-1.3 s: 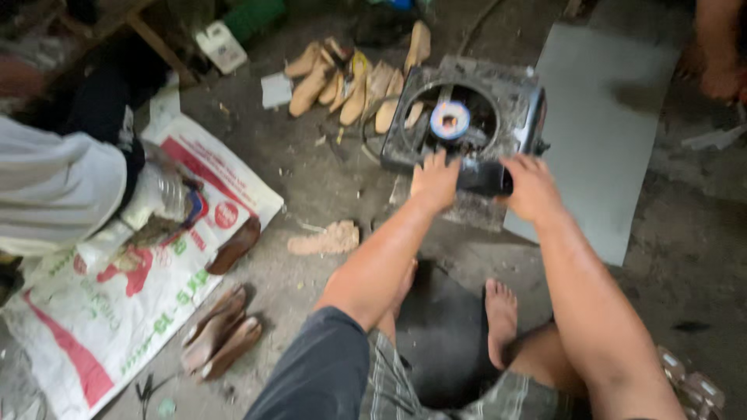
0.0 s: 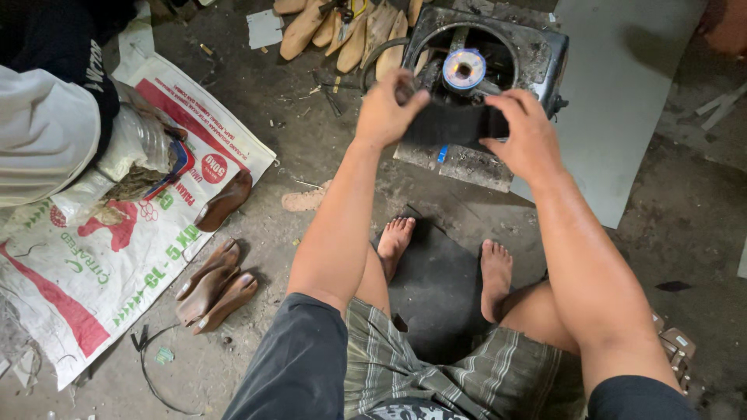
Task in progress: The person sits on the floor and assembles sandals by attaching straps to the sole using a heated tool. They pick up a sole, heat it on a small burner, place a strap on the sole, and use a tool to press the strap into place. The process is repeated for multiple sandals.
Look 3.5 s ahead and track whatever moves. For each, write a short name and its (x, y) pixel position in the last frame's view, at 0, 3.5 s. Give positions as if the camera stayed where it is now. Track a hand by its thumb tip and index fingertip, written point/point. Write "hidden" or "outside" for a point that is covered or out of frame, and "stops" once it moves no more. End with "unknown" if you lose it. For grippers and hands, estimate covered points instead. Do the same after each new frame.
black rubber sole: (453, 123) (555, 406)
left hand: (424, 99)/(407, 81) (623, 292)/(628, 262)
right hand: (483, 142)/(492, 100) outside

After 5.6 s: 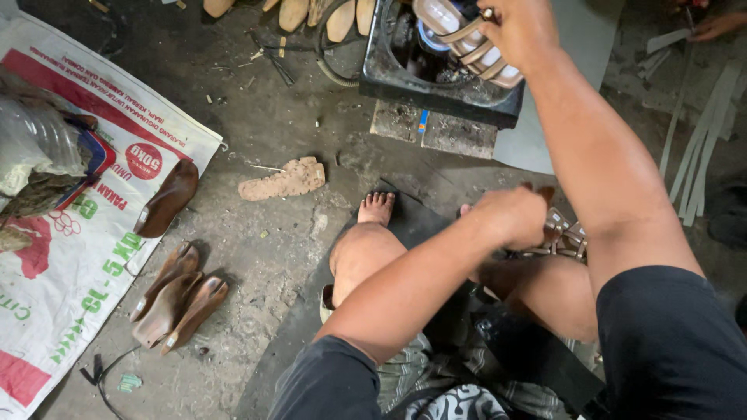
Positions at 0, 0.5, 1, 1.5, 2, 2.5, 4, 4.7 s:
black rubber sole: (537, 357) (537, 357) (537, 357) (537, 357) (557, 377) (720, 396) outside outside
tan strappy sandal upper with insole: (467, 41) (496, 85) (550, 253) (519, 405) outside (527, 400) outside hidden
left hand: (549, 238)/(535, 206) (516, 111)/(458, 63) (569, 213)/(569, 171) (532, 354)/(527, 294) (507, 371)/(515, 335) (542, 347)/(543, 303) outside/(560, 406) (521, 410)/(523, 374)
right hand: (473, 24)/outside (534, 81)/(544, 56) (590, 320)/(566, 308) (574, 370)/(579, 347) (636, 389)/(624, 379) (717, 403)/(738, 392) outside/(563, 414) outside

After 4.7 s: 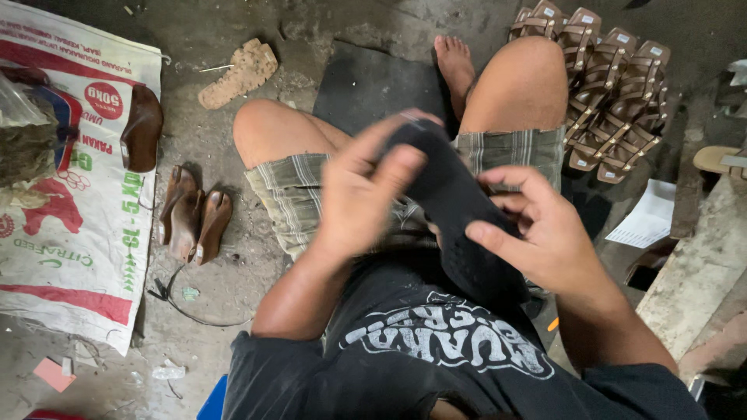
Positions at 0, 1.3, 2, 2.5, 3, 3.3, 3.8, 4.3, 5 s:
black rubber sole: (455, 210) (495, 199) (508, 169) (485, 199) (499, 231) (504, 240) (481, 223) (469, 233) (450, 178)
tan strappy sandal upper with insole: hidden (475, 167) (483, 146) (493, 161) (496, 198) (495, 209) (477, 195) (465, 208) (474, 130)
left hand: (415, 155)/(420, 124) (449, 226)/(443, 218) (465, 193)/(450, 178) (469, 176)/(479, 158) (479, 219)/(491, 202) (486, 240)/(486, 216) (450, 217)/(452, 198) (441, 235)/(442, 214) (437, 181)/(421, 145)
right hand: (483, 231)/(487, 188) (521, 177)/(531, 165) (529, 152)/(536, 138) (515, 180)/(515, 165) (517, 217)/(515, 202) (508, 228)/(510, 210) (530, 204)/(533, 198) (525, 224)/(529, 218) (502, 180)/(527, 154)

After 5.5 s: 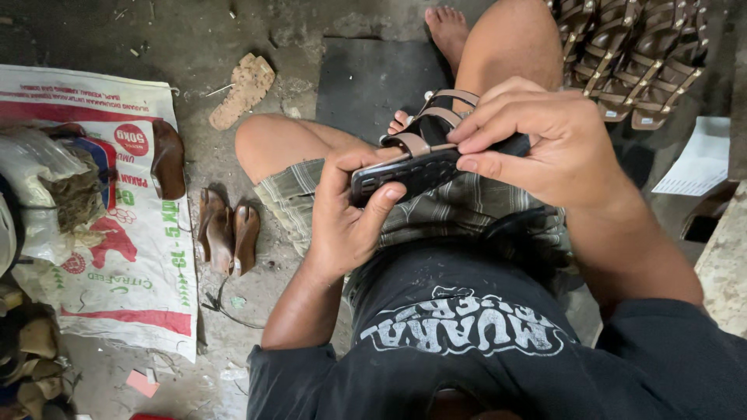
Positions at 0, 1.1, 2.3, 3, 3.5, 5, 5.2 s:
black rubber sole: (432, 169) (426, 156) (446, 135) (512, 103) (516, 123) (498, 157) (472, 195)
tan strappy sandal upper with insole: (430, 134) (432, 119) (404, 151) (502, 132) (510, 140) (485, 171) (468, 212)
left hand: (398, 187)/(377, 166) (348, 153)/(340, 137) (514, 143)/(511, 128) (505, 117)/(494, 109) (509, 139)/(503, 127) (503, 185)/(492, 138) (478, 216)/(459, 176)
right hand: (467, 163)/(474, 146) (480, 155)/(483, 124) (520, 138)/(532, 111) (556, 121)/(573, 99) (566, 133)/(570, 109) (525, 169)/(525, 142) (499, 210)/(491, 177)

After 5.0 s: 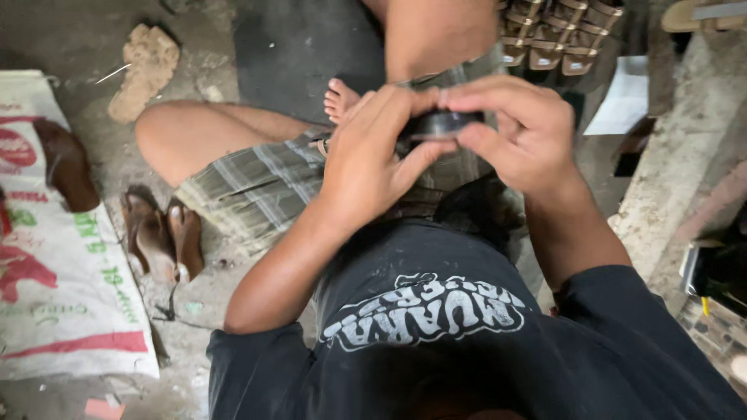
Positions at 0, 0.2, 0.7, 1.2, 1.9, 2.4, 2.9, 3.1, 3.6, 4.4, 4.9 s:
black rubber sole: (438, 123) (415, 170) (298, 161) (339, 159) (404, 211) (392, 195) (386, 195) (387, 203) (367, 161) (355, 156) (345, 147)
tan strappy sandal upper with insole: (426, 140) (413, 189) (317, 200) (357, 200) (405, 228) (398, 227) (388, 216) (388, 220) (373, 192) (362, 181) (350, 171)
black-handled pressing tool: (473, 204) (473, 204) (473, 204) (557, 157) (528, 232) (520, 212) (502, 212) (507, 217) (474, 191) (467, 176) (449, 177)
left hand: (447, 153)/(428, 103) (425, 191)/(398, 151) (300, 193)/(273, 135) (344, 183)/(343, 136) (435, 244)/(412, 185) (401, 209)/(401, 183) (414, 227)/(382, 172) (418, 226)/(387, 177) (363, 180)/(365, 149) (383, 196)/(349, 146) (372, 186)/(338, 133)
right hand: (467, 132)/(463, 102) (445, 182)/(433, 147) (459, 202)/(453, 164) (515, 155)/(533, 128) (469, 243)/(438, 211) (445, 222)/(429, 200) (441, 205)/(446, 191) (424, 207)/(427, 195) (425, 193)/(429, 176) (404, 181)/(403, 164) (388, 170)/(390, 159)

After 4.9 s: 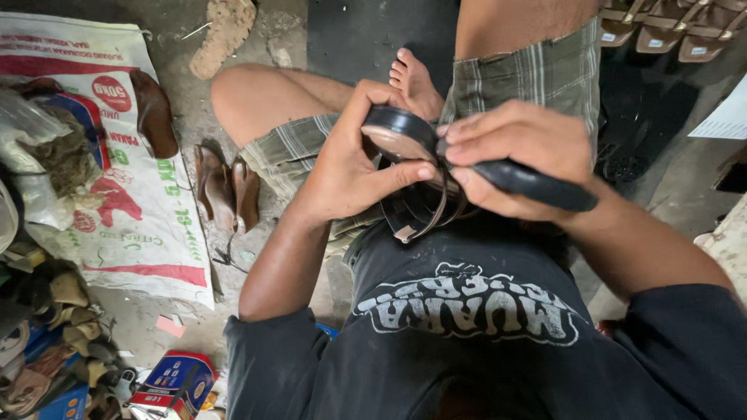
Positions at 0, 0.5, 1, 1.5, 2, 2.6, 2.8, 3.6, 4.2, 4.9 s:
black rubber sole: (409, 128) (398, 139) (404, 138) (399, 158) (449, 45) (423, 174) (438, 175) (435, 187) (429, 176) (438, 187)
tan strappy sandal upper with insole: (411, 154) (402, 163) (406, 161) (396, 177) (403, 47) (404, 165) (418, 168) (414, 185) (411, 171) (421, 180)
black-handled pressing tool: (523, 181) (515, 169) (519, 150) (517, 184) (552, 144) (518, 225) (524, 229) (518, 231) (520, 212) (519, 253)
left hand: (431, 172)/(404, 113) (422, 182)/(381, 119) (429, 183)/(390, 116) (426, 184)/(402, 146) (416, 140)/(387, 98) (425, 169)/(365, 81) (428, 211)/(387, 90) (424, 234)/(389, 118) (422, 225)/(386, 117) (438, 239)/(396, 130)
right hand: (452, 159)/(456, 148) (458, 180)/(455, 161) (464, 181)/(458, 166) (467, 201)/(463, 184) (501, 159)/(518, 89) (470, 237)/(468, 207) (477, 227)/(478, 213) (473, 240)/(473, 226) (470, 224)/(467, 210) (462, 243)/(462, 232)

